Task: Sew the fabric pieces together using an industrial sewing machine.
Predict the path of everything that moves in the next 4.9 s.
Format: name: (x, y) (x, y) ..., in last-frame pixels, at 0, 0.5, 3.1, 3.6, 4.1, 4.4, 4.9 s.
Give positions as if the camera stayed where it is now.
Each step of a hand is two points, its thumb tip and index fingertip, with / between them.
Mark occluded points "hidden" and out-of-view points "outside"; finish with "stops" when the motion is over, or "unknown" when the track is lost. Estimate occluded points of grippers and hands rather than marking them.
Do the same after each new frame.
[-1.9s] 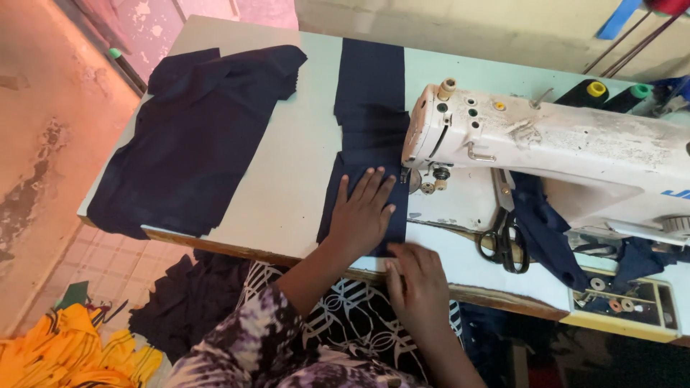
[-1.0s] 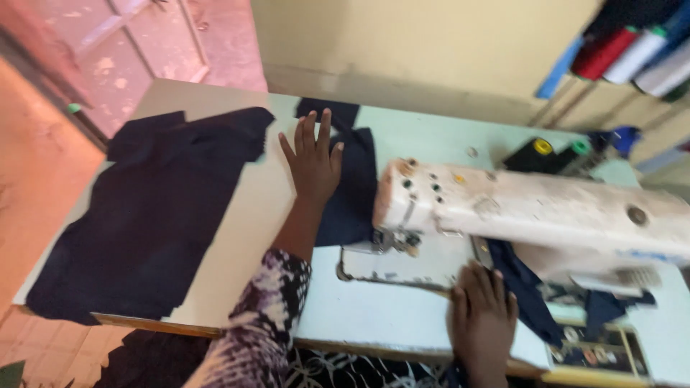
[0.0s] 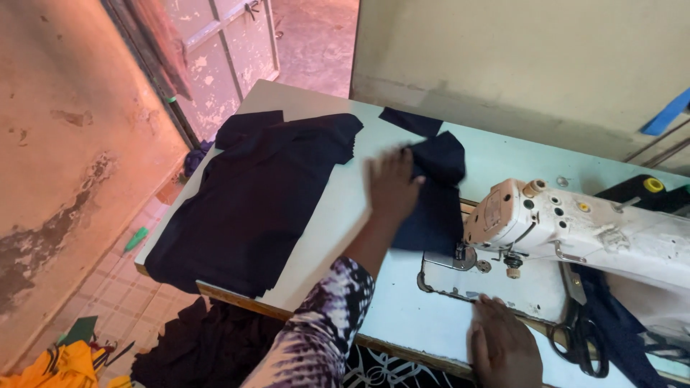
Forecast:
navy fabric strip: (433, 194) (444, 270) stops
navy fabric strip: hidden (264, 221) outside outside outside outside outside
left hand: (422, 176)/(407, 149) (296, 249)/(277, 231) (429, 376)/(443, 371) outside/(444, 387) outside outside (414, 364)/(430, 354)
right hand: (478, 327)/(477, 303) (475, 342)/(472, 318) unknown

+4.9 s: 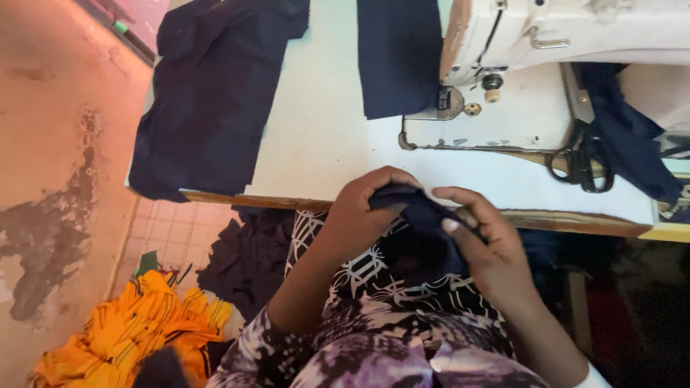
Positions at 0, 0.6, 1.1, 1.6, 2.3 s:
navy fabric strip: (420, 232) (423, 233) (429, 239) (468, 252) (437, 244)
left hand: (406, 199)/(421, 186) (420, 196)/(425, 179) (422, 193)/(429, 190) (357, 164)/(361, 178) (435, 201)/(442, 213)
right hand: (443, 224)/(430, 191) (450, 237)/(436, 240) (453, 203)/(444, 205) (598, 237)/(626, 188) (452, 210)/(444, 193)

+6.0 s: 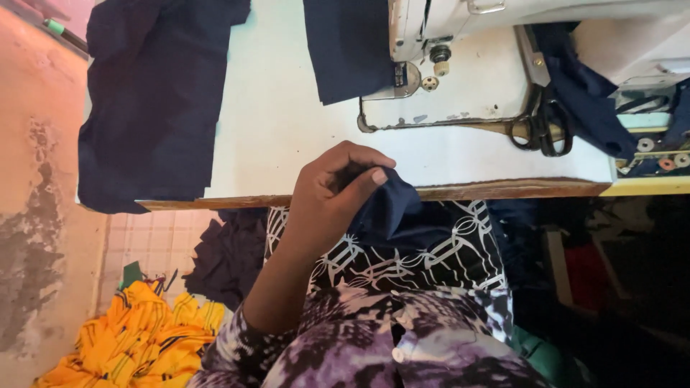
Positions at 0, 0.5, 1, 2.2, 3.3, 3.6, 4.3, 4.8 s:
navy fabric strip: (397, 210) (406, 220) (405, 222) (402, 237) (392, 193) (371, 176) (337, 128) (407, 186)
left hand: (382, 174)/(390, 163) (398, 200)/(406, 189) (405, 200)/(415, 198) (403, 208)/(409, 206) (403, 140)/(398, 127) (374, 80)/(369, 87) unknown

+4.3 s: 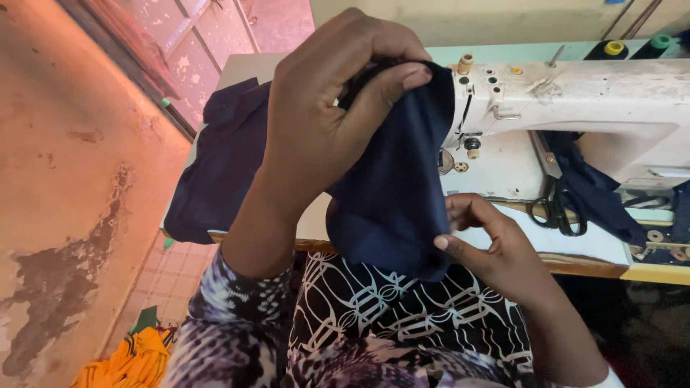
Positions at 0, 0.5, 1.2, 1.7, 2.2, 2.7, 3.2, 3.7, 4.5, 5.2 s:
navy fabric strip: (394, 183) (437, 232) (462, 224) (453, 230) (440, 198) (411, 161) (407, 166) (393, 200) (390, 240) (393, 237)
left hand: (420, 64)/(421, 69) (455, 173)/(441, 178) (503, 159)/(505, 155) (488, 167)/(494, 155) (483, 86)/(486, 95) (436, 33)/(430, 44) (431, 24)/(424, 39) (417, 82)/(408, 92) (442, 202)/(431, 181) (447, 207)/(435, 176)
right hand: (438, 239)/(437, 211) (495, 168)/(494, 172) (528, 163)/(505, 148) (490, 184)/(489, 159) (472, 252)/(459, 238) (441, 225)/(437, 221) (422, 228)/(417, 198) (380, 284)/(365, 261) (391, 299)/(387, 283) (394, 292)/(391, 278)

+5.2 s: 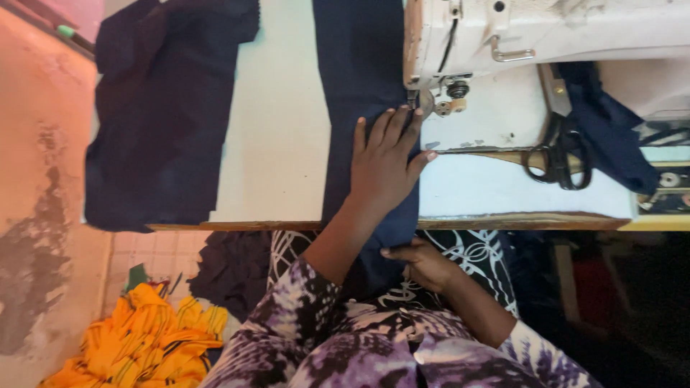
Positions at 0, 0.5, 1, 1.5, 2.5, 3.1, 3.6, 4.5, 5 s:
navy fabric strip: (373, 196) (374, 182) (371, 186) (368, 172) (379, 62) (353, 64) stops
navy fabric strip: hidden hidden hidden hidden hidden hidden (164, 136) (412, 267) (399, 286)
black-handled scissors: (558, 127) (558, 127) (558, 127) (558, 127) (531, 130) (561, 134) stops
left hand: (437, 154)/(422, 113) (420, 196)/(412, 158) (395, 184)/(400, 154) (397, 219)/(401, 184) (361, 53)/(335, 7) (297, 137)/(280, 110) (202, 157)/(200, 167) (389, 255)/(396, 240) (403, 242)/(404, 265)
right hand: (379, 253)/(374, 235) (387, 260)/(379, 243) (369, 264)/(358, 261) (387, 242)/(363, 252) (496, 161)/(504, 118) (407, 178)/(419, 145) (376, 202)/(394, 159) (439, 222)/(434, 229) (437, 243)/(424, 248)

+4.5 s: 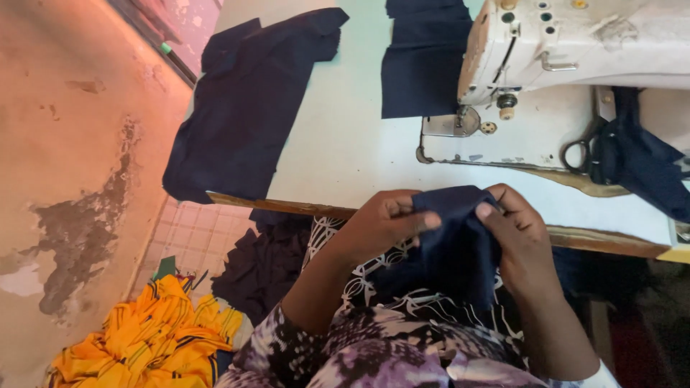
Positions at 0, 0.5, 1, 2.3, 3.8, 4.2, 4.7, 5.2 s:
navy fabric strip: (453, 239) (441, 250) (458, 241) (438, 242) (403, 217) (403, 218) (409, 211) (409, 186)
left hand: (436, 220)/(441, 213) (450, 210)/(447, 234) (316, 151)/(340, 138) (456, 197)/(455, 188) (461, 179)/(460, 149) (459, 183)/(458, 151) (474, 172)/(470, 139) (430, 240)/(429, 199)
right hand: (480, 204)/(475, 211) (479, 216)/(467, 220) (683, 209)/(687, 194) (461, 218)/(473, 191) (401, 279)/(394, 272) (400, 272)/(389, 264) (406, 265)/(399, 255) (412, 244)/(406, 249)

